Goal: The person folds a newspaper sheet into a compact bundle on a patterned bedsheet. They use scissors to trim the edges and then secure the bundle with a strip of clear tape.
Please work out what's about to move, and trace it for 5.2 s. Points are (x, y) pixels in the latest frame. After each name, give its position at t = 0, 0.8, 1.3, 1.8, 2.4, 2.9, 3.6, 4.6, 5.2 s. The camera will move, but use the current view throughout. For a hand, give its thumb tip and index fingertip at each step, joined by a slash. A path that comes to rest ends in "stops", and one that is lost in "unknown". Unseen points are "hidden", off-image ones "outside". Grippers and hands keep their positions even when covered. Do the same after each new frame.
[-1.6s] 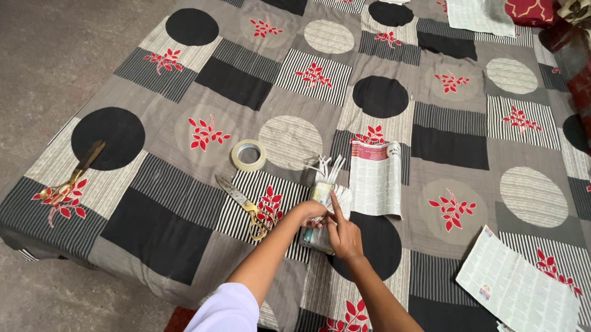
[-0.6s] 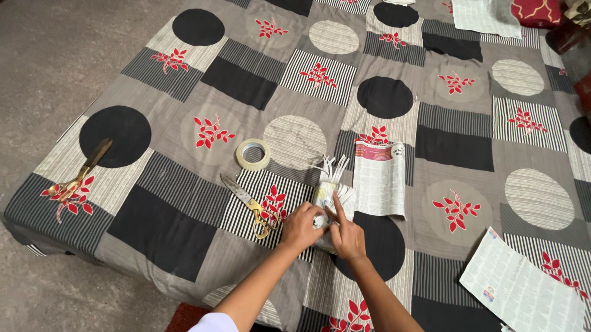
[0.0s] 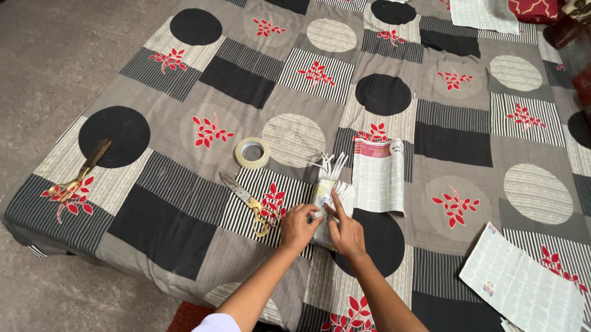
left hand: (321, 219)/(317, 212) (321, 219)/(315, 218) (321, 220)/(315, 220) (319, 220)/(314, 214) (320, 220)/(315, 215) (326, 195)/(317, 188) (340, 196)/(336, 210) (339, 213)/(331, 221) (349, 216)/(342, 223)
right hand: (331, 222)/(336, 189) (328, 201)/(333, 198) (344, 189)/(343, 189) (323, 216)/(324, 214) (345, 205)/(343, 206) (364, 196)/(361, 198) (347, 206)/(345, 207) (352, 226)/(354, 228) (369, 220)/(371, 222)

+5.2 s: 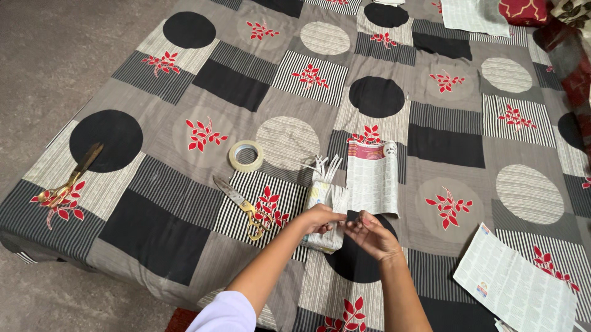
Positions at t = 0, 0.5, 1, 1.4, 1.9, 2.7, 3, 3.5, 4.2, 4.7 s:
left hand: (345, 217)/(338, 224) (335, 217)/(337, 222) (323, 221)/(326, 227) (319, 223)/(321, 229) (321, 219)/(324, 225) (323, 218)/(324, 224) (321, 216)/(323, 223) (305, 209)/(300, 217) (315, 218)/(298, 211) (316, 224)/(309, 221)
right hand: (365, 220)/(366, 222) (362, 219)/(365, 221) (358, 219)/(361, 222) (353, 217)/(356, 220) (348, 218)/(346, 217) (333, 206)/(331, 206) stops

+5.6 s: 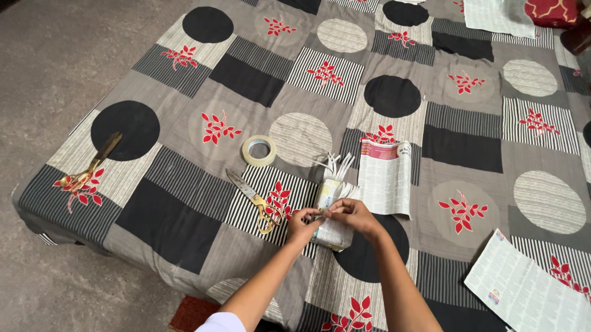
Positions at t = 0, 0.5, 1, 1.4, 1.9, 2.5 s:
right hand: (330, 216)/(331, 213) (331, 219)/(329, 213) (333, 219)/(329, 212) (332, 218)/(327, 212) (328, 219)/(324, 205) (327, 220)/(332, 194)

